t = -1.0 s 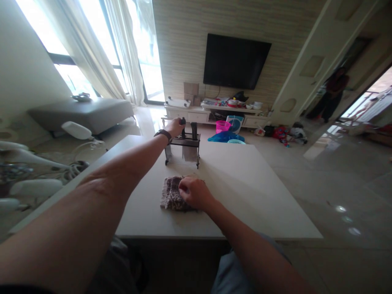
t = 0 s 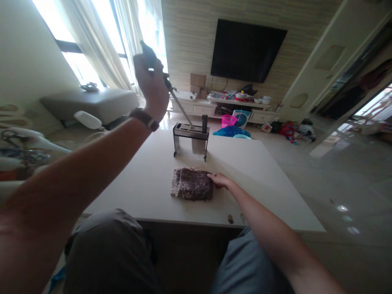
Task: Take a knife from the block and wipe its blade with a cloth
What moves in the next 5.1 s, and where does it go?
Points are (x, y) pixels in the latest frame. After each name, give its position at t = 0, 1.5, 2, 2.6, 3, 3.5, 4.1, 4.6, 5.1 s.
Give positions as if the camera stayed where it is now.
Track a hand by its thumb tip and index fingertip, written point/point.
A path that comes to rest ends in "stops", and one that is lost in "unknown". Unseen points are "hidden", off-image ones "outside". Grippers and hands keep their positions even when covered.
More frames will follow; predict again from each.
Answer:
honing steel with black handle: (172, 92) (187, 188) (182, 164) (199, 157) (187, 179) (227, 143) (205, 171) (199, 153) (229, 141)
fluffy brown and cream cloth: (192, 184) (187, 186) (217, 160) (206, 159) (202, 155) (202, 162) (237, 152) (213, 156) (205, 162)
left hand: (155, 69)/(155, 71) (177, 183)/(174, 182) (169, 168)/(166, 173) (197, 169)/(192, 179) (194, 167)/(190, 178) (200, 178)/(195, 187) (200, 181)/(191, 187) (194, 168)/(187, 177) (199, 176)/(196, 183)
right hand: (206, 175)/(209, 180) (197, 180)/(195, 180) (224, 155)/(221, 154) (212, 157)/(212, 152) (215, 167)/(213, 156) (202, 169)/(205, 162) (239, 146)/(236, 143) (215, 158)/(217, 154) (203, 165)/(208, 156)

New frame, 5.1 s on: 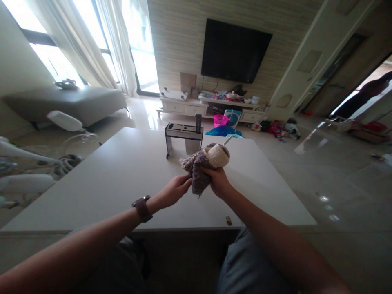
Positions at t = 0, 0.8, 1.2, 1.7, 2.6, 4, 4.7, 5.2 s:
honing steel with black handle: (227, 141) (204, 170) (192, 154) (210, 140) (201, 172) (223, 142) (224, 143) (202, 172)
fluffy brown and cream cloth: (205, 166) (235, 151) (224, 153) (199, 169) (223, 156) (202, 169) (202, 170) (232, 154)
left hand: (196, 179)/(192, 187) (196, 183)/(192, 187) (189, 172)/(180, 180) (194, 180)/(187, 198) (198, 181)/(188, 191) (195, 181)/(190, 189) (195, 182)/(190, 188) (197, 186)/(191, 192)
right hand: (199, 167)/(204, 157) (234, 148)/(235, 143) (227, 151)/(223, 150) (197, 175)/(199, 165) (220, 154)/(223, 147) (198, 171)/(203, 160) (196, 171)/(202, 161) (231, 148)/(232, 145)

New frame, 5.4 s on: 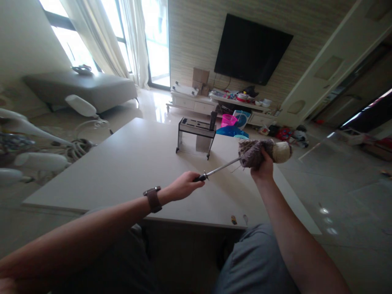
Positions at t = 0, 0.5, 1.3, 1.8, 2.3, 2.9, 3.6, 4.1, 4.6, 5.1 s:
honing steel with black handle: (215, 171) (205, 156) (212, 157) (242, 145) (202, 176) (213, 168) (241, 145) stops
fluffy brown and cream cloth: (260, 153) (217, 164) (220, 164) (215, 166) (222, 161) (245, 154) (214, 168) stops
left hand: (206, 183)/(199, 188) (201, 174)/(194, 178) (204, 176)/(202, 180) (207, 182)/(207, 182) (207, 181)/(205, 184) (205, 181)/(200, 186) (206, 183)/(205, 183) stops
right hand: (259, 147)/(257, 144) (220, 160)/(220, 155) (219, 162)/(219, 156) (209, 172)/(214, 160) (218, 163)/(224, 151) (243, 150)/(244, 146) (210, 169)/(214, 159) stops

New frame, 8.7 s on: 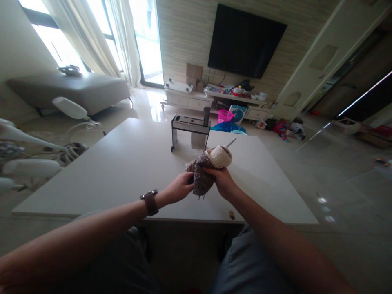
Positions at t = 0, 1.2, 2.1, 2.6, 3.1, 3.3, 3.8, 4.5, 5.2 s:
honing steel with black handle: (230, 144) (231, 144) (230, 144) (195, 177) (210, 169) (209, 169) (205, 158) (234, 139) (211, 170)
fluffy brown and cream cloth: (207, 167) (208, 168) (207, 168) (212, 164) (242, 150) (244, 149) (220, 156) (209, 164) (242, 149)
left hand: (202, 184)/(202, 185) (201, 184)/(202, 185) (201, 184)/(203, 185) (203, 182)/(203, 182) (203, 181)/(196, 187) (202, 181)/(195, 186) (200, 171)/(194, 180) (202, 181)/(202, 182) (203, 184)/(197, 188)
right hand: (203, 169)/(206, 157) (203, 169)/(205, 158) (203, 168)/(206, 158) (208, 162)/(211, 155) (240, 146)/(238, 143) (244, 143)/(242, 141) (220, 152)/(219, 150) (201, 165)/(209, 155) (239, 144)/(243, 141)

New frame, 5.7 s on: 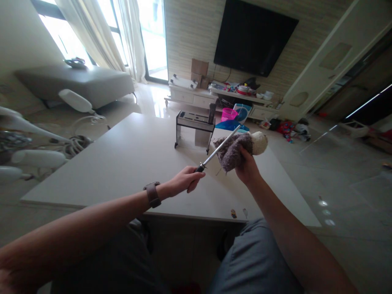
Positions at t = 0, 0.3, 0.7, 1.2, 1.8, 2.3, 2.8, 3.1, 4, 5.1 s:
honing steel with black handle: (211, 156) (236, 138) (236, 139) (235, 144) (236, 145) stops
fluffy brown and cream cloth: (238, 150) (213, 162) (213, 164) (212, 164) stops
left hand: (207, 175)/(196, 181) (209, 184)/(203, 185) (206, 186)/(204, 186) (207, 182)/(205, 184) (205, 184)/(207, 184) stops
right hand: (239, 145)/(235, 141) (209, 164)/(212, 155) (207, 165)/(211, 157) (207, 164)/(211, 155) (206, 166)/(210, 159) stops

